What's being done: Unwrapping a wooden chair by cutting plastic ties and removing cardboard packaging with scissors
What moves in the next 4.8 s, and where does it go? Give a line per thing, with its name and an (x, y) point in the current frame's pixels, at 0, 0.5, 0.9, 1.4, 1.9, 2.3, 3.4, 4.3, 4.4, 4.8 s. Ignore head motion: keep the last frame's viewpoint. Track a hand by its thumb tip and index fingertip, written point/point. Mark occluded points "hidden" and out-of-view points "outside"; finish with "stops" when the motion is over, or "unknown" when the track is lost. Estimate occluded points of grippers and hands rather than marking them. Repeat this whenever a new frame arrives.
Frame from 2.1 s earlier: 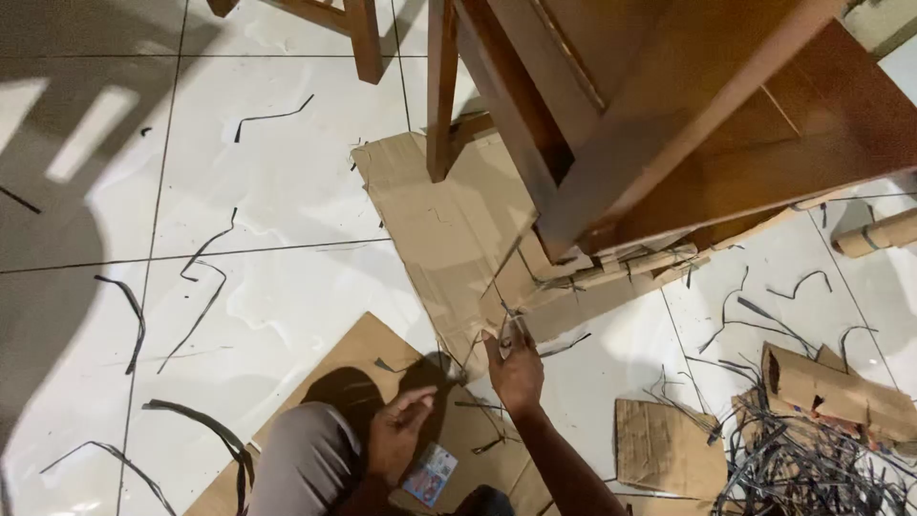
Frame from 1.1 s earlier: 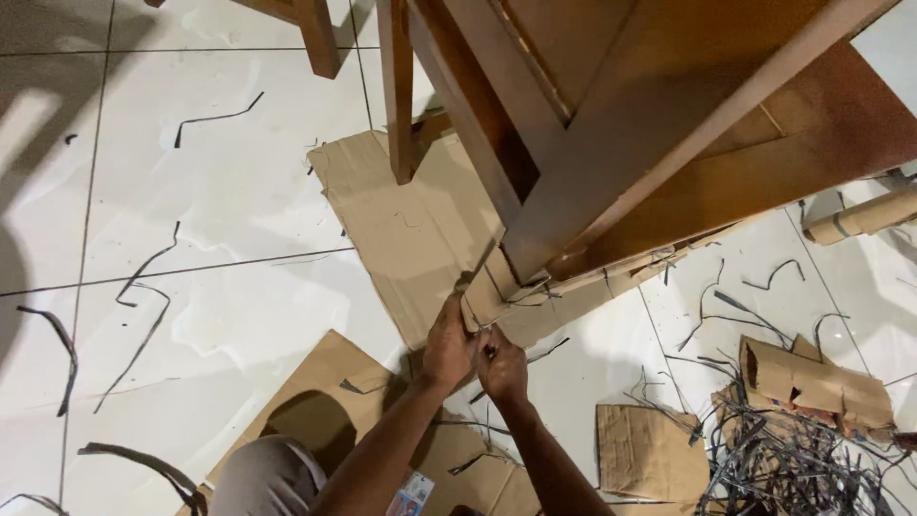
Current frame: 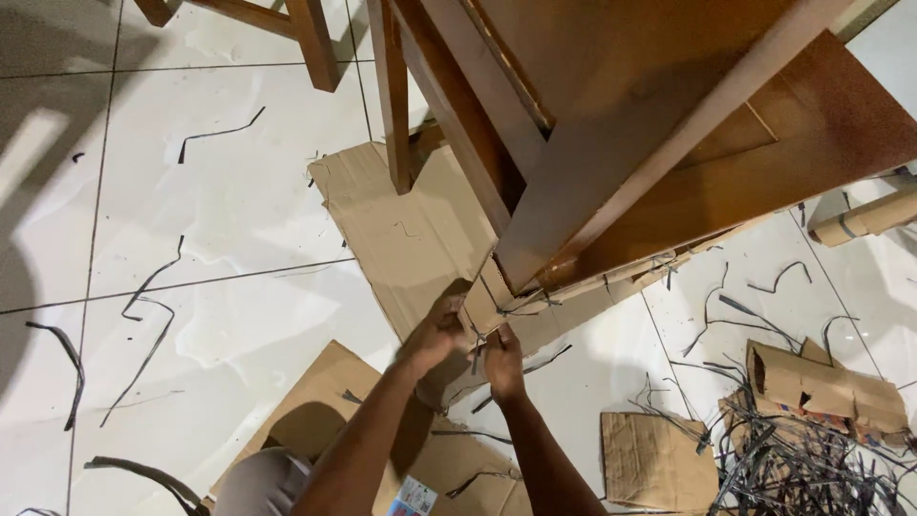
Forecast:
left hand: (485, 340)/(485, 303) (476, 289)/(463, 297) (459, 293)/(458, 289) (457, 340)/(453, 344) (477, 340)/(466, 343) (471, 336)/(466, 348) (460, 363)/(457, 366) (455, 355)/(454, 354) (461, 351)/(462, 348) (463, 353)/(465, 348)
right hand: (485, 327)/(480, 313) (487, 330)/(479, 326) (484, 327)/(485, 319) (495, 331)/(494, 328) (489, 340)/(481, 334) (478, 367)/(464, 357) (466, 392)/(464, 379) (474, 357)/(471, 358) (477, 364)/(471, 366) (476, 373)/(473, 378)

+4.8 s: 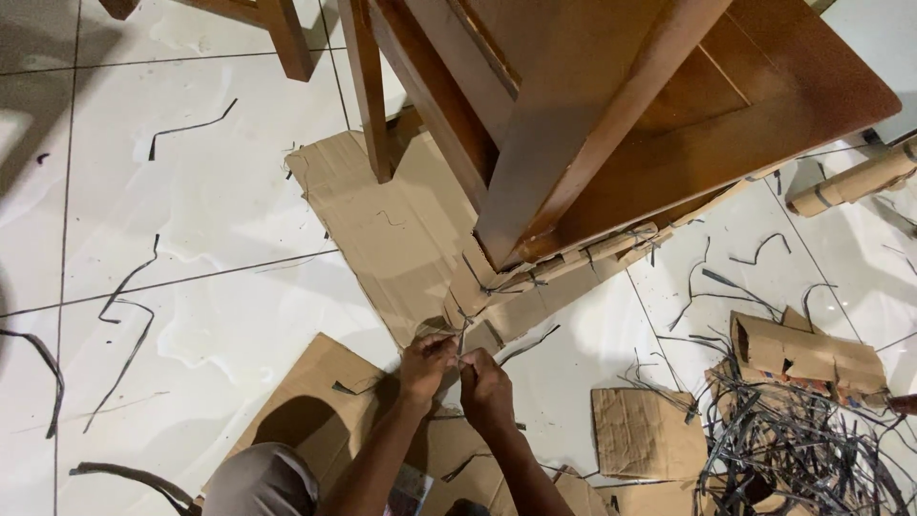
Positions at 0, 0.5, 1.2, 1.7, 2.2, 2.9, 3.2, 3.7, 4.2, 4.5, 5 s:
left hand: (453, 344)/(455, 339) (454, 343)/(456, 339) (450, 355)/(449, 356) (435, 330)/(450, 341) (433, 324)/(451, 337) (454, 355)/(452, 350) (439, 339)/(442, 333) (434, 340)/(435, 337) (438, 332)/(450, 331) (438, 333)/(447, 333) (440, 359)/(448, 361)
right hand: (466, 362)/(464, 368) (469, 355)/(462, 359) (462, 352)/(461, 359) (469, 347)/(466, 348) (469, 343)/(466, 339) (466, 348)/(463, 348) (473, 346)/(469, 340) (486, 340)/(479, 333) (479, 333)/(472, 342) stops

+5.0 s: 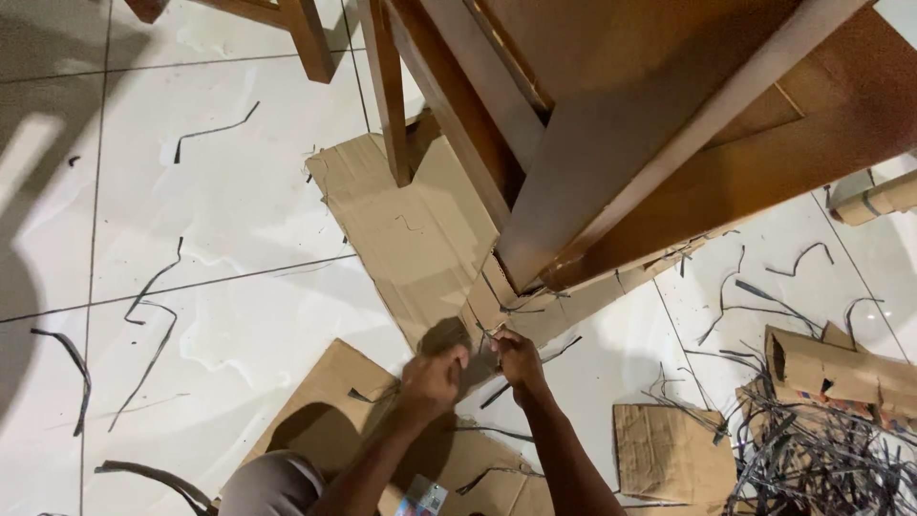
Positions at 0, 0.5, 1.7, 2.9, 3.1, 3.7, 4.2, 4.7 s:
left hand: (456, 368)/(464, 370) (455, 341)/(464, 343) (459, 338)/(468, 340) (471, 339)/(470, 334) (469, 340)/(465, 338) (462, 340)/(472, 345) (457, 345)/(467, 345) (466, 347)/(467, 342)
right hand: (497, 344)/(491, 351) (497, 365)/(491, 374) (490, 361)/(481, 351) (475, 348)/(477, 352) (474, 347)/(471, 348) (482, 350)/(481, 344) (480, 347)/(476, 345) (488, 354)/(481, 362)

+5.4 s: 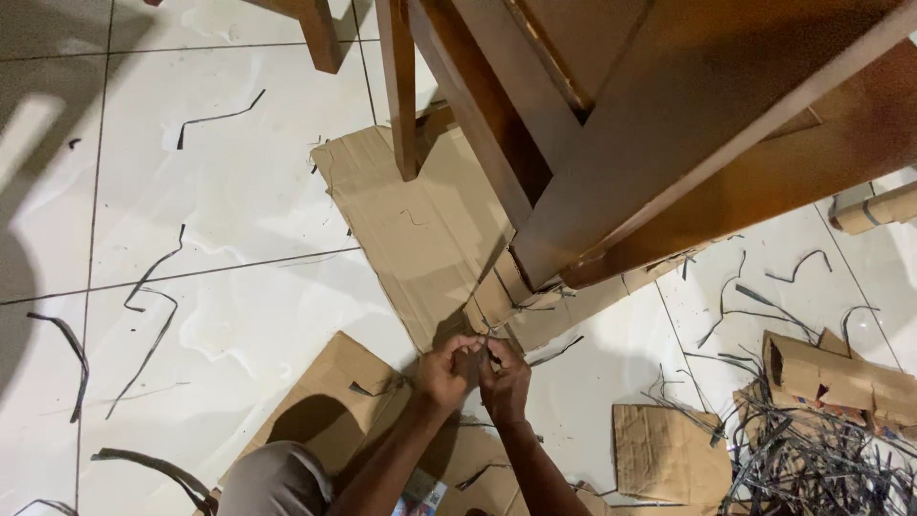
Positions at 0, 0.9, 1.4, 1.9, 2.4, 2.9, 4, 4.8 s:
left hand: (465, 348)/(478, 343) (467, 342)/(475, 338) (460, 339)/(465, 330) (460, 327)/(468, 329) (462, 327)/(467, 324) (403, 413)/(410, 407) outside outside
right hand: (480, 347)/(477, 341) (484, 344)/(478, 343) (498, 354)/(493, 355) (491, 360)/(489, 372) (497, 411)/(491, 402) (487, 427)/(481, 425) (440, 414)/(448, 414) (335, 488)/(358, 477)

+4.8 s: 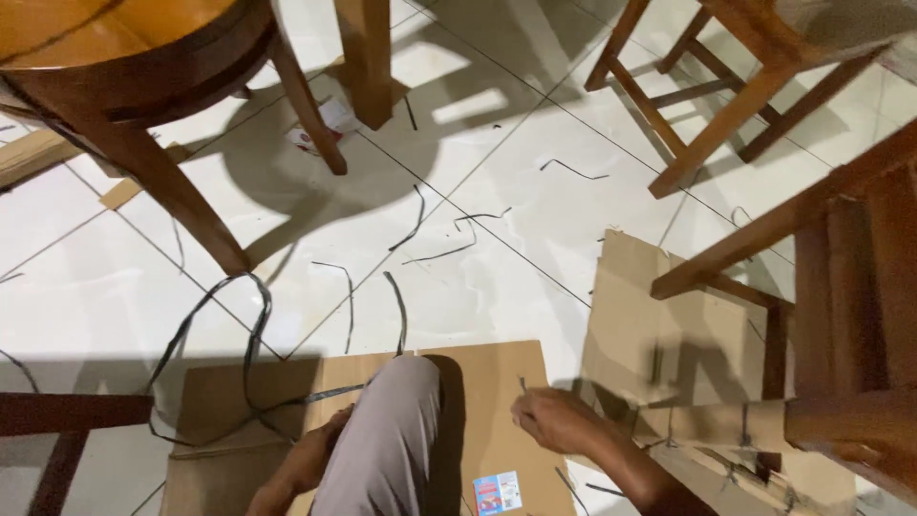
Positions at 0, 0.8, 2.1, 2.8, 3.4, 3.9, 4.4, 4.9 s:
left hand: (346, 445)/(355, 406) (321, 451)/(336, 445) (436, 423)/(430, 381) (520, 474)/(528, 463) outside outside outside outside
right hand: (515, 417)/(529, 425) (548, 417)/(561, 421) (585, 447)/(601, 460) (630, 502)/(630, 498) outside outside outside outside

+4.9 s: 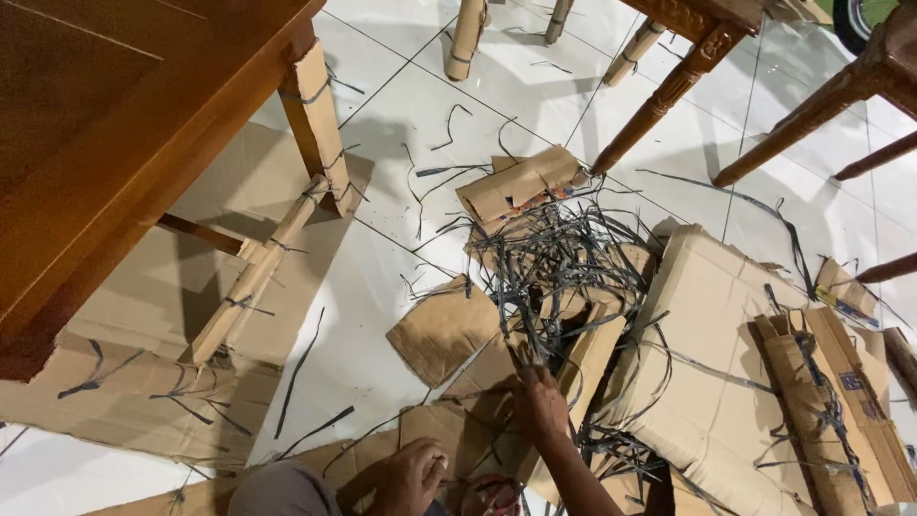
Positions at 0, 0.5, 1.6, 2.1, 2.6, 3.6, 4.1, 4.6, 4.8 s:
wooden chair: (100, 136) (100, 136) (100, 136) (100, 136) (120, 110) (169, 106) (66, 97) (131, 124) (102, 131)
short black plastic strip: hidden (501, 319) (369, 377) hidden hidden hidden hidden hidden hidden
left hand: (444, 456)/(445, 461) (434, 448)/(439, 458) (369, 440)/(358, 417) (204, 464)/(194, 443) (171, 456)/(154, 436) outside (49, 365)/outside (192, 372)/(157, 354) (228, 376)/(163, 352)
right hand: (513, 385)/(519, 374) (509, 379)/(507, 338) (376, 404)/(378, 408) (226, 427)/(238, 394) (161, 381)/(203, 366) (322, 307)/(328, 288) (285, 279)/(290, 255) (235, 370)/(238, 335) (251, 368)/(261, 348)

